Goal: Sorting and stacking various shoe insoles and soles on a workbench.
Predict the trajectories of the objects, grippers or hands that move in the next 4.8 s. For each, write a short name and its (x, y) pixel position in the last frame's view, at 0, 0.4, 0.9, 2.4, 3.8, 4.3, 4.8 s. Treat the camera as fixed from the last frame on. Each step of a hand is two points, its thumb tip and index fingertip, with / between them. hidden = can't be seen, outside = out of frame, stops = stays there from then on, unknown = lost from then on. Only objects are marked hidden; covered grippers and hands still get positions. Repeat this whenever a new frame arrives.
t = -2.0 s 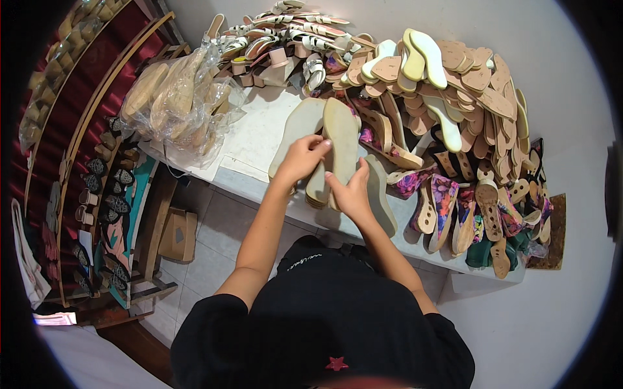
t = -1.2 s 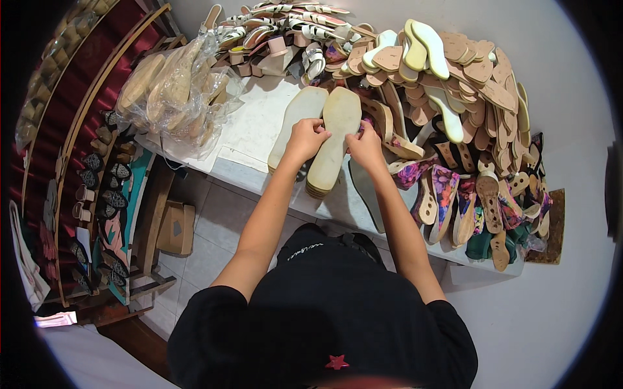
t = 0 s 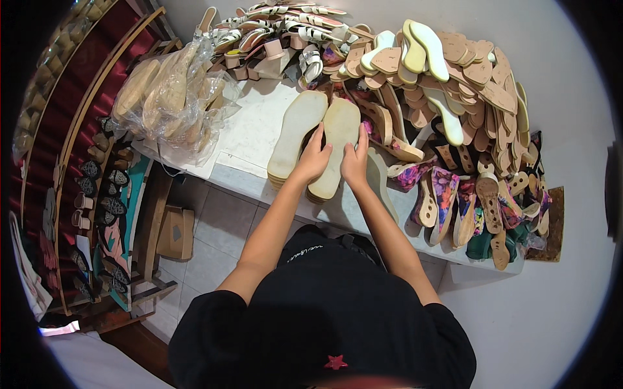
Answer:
stack of grey rubber soles: (380, 180) (380, 180) (368, 180) (403, 150) (299, 122) (299, 121) (298, 131)
left hand: (330, 145)/(321, 126) (330, 146)/(321, 126) (344, 143)/(339, 123) (380, 148)/(400, 150) (301, 123)/(295, 102) (304, 128)/(293, 103) (321, 133)/(323, 95)
right hand: (349, 144)/(363, 125) (350, 145)/(361, 125) (366, 200)/(393, 182) (382, 186)/(413, 154) (276, 165)/(311, 140) (273, 165)/(306, 141) (277, 169)/(308, 139)

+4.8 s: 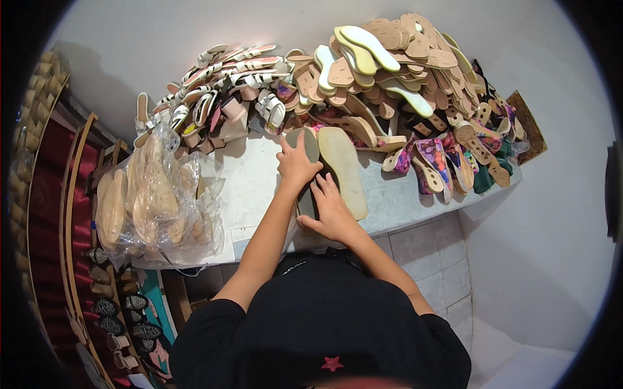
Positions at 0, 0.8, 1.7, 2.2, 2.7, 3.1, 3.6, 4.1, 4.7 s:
stack of grey rubber soles: (306, 175) (307, 176) (304, 177) (312, 179) (315, 179) (314, 179) (311, 179) (299, 176) (230, 177)
stack of pale translucent soles: (306, 180) (306, 180) (287, 180) (289, 178) (292, 178) (292, 177) (288, 175) (280, 175) hidden
left hand: (318, 166)/(301, 131) (316, 160)/(284, 133) (297, 176)/(303, 177) (304, 181)/(300, 190) stops
right hand: (304, 217)/(317, 178) (331, 180)/(349, 155) (311, 169)/(305, 180) (317, 163)/(315, 170) (332, 157)/(320, 173) unknown

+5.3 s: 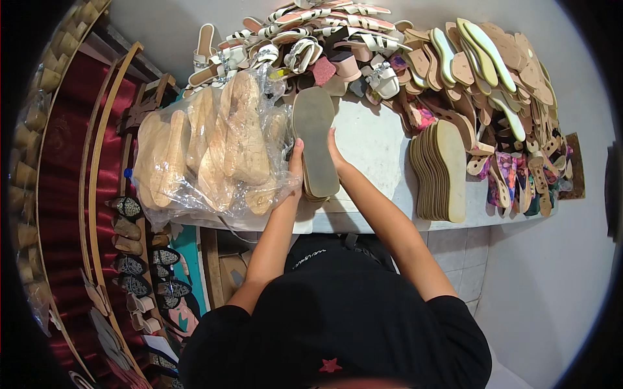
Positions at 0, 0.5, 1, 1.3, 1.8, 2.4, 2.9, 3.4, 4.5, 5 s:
stack of beige rubber soles: (444, 170) (444, 170) (444, 170) (444, 170) (444, 170) (443, 170) (443, 170) (441, 168) (361, 147) (357, 149)
left hand: (297, 142)/(298, 136) (318, 174)/(298, 154) (335, 195)/(300, 164) (329, 195)/(301, 168) (317, 220)/(299, 206) (428, 170)/(415, 168) (435, 171)/(420, 170) unknown
right hand: (331, 125)/(302, 133) (331, 136)/(302, 147) (339, 142)/(313, 147) (336, 143)/(309, 149) (381, 160)/(382, 144) (467, 160)/(447, 161) (461, 166)/(429, 163) (460, 165)/(434, 158) (384, 140)/(350, 145) (374, 146)/(350, 152)

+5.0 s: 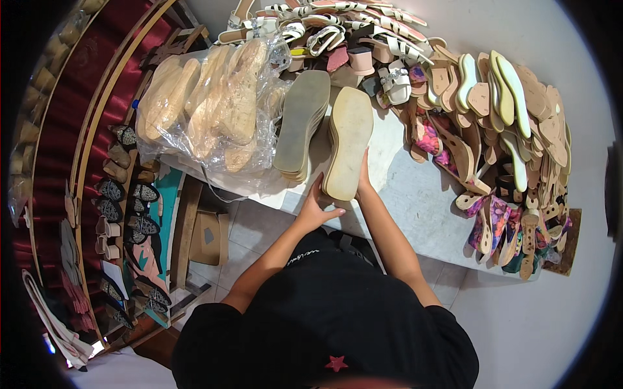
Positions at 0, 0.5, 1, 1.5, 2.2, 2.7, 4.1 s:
stack of beige rubber soles: (349, 143) (347, 143) (341, 138) (341, 137) (339, 136) stops
left hand: (341, 209)/(322, 171) (336, 200)/(327, 173) (329, 195)/(314, 174) (324, 194)/(312, 179) (319, 192)/(309, 191) (359, 222)/(358, 218) (486, 125)/(482, 120)
right hand: (367, 146)/(343, 146) (367, 144)/(343, 142) (364, 142)/(338, 140) (366, 147)/(338, 145) (360, 144)/(337, 141) (374, 137)/(365, 142) (512, 121)/(519, 111)

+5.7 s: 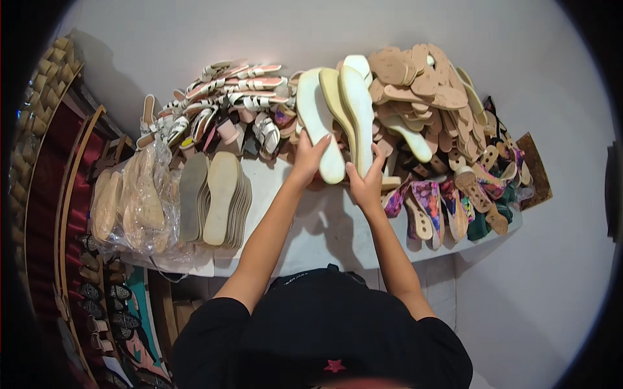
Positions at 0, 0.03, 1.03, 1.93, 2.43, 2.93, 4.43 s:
white foam insole: (318, 124) (315, 133) (289, 225) (289, 225) (287, 226) (287, 227) (281, 254)
bunch of white and yellow foam insoles: (353, 117) (352, 125) (324, 225) (323, 226) (323, 225) (320, 221) (324, 229)
left hand: (330, 136)/(326, 127) (323, 147)/(319, 137) (318, 232)/(314, 218) (319, 226)/(312, 214) (313, 234)/(303, 213) (297, 237)/(283, 215) (328, 256)/(333, 248)
right hand: (351, 164)/(375, 144) (349, 172)/(374, 152) (327, 258)/(349, 239) (328, 255)/(347, 237) (330, 252)/(347, 240) (327, 246)/(343, 240) (342, 257)/(343, 248)

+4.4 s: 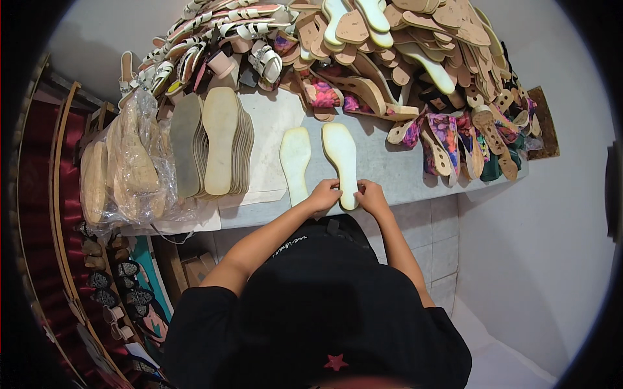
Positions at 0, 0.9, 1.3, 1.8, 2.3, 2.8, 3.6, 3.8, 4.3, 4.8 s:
bunch of white and yellow foam insoles: (342, 162) (375, 165) stops
small stack of white foam insoles: (375, 17) (369, 5) outside (319, 59) (312, 69) (305, 71) (305, 112) (299, 144) (296, 168) (296, 169)
left hand: (342, 192)/(345, 183) (349, 109)/(347, 106) (333, 97)/(336, 94) (298, 69)/(329, 59) (289, 77)/(327, 73) (307, 76)/(322, 76) (303, 117)/(313, 111) (298, 149)/(295, 144) (289, 172)/(285, 168) (287, 173)/(281, 164)
right hand: (355, 193)/(356, 182) (359, 34)/(375, 20) (373, 38)/(384, 26) (342, 124)/(351, 103) (332, 134)/(341, 114) (330, 136)/(338, 117) (323, 152)/(325, 142) (314, 179)/(312, 169) (306, 199)/(309, 185) (308, 195)/(310, 181)

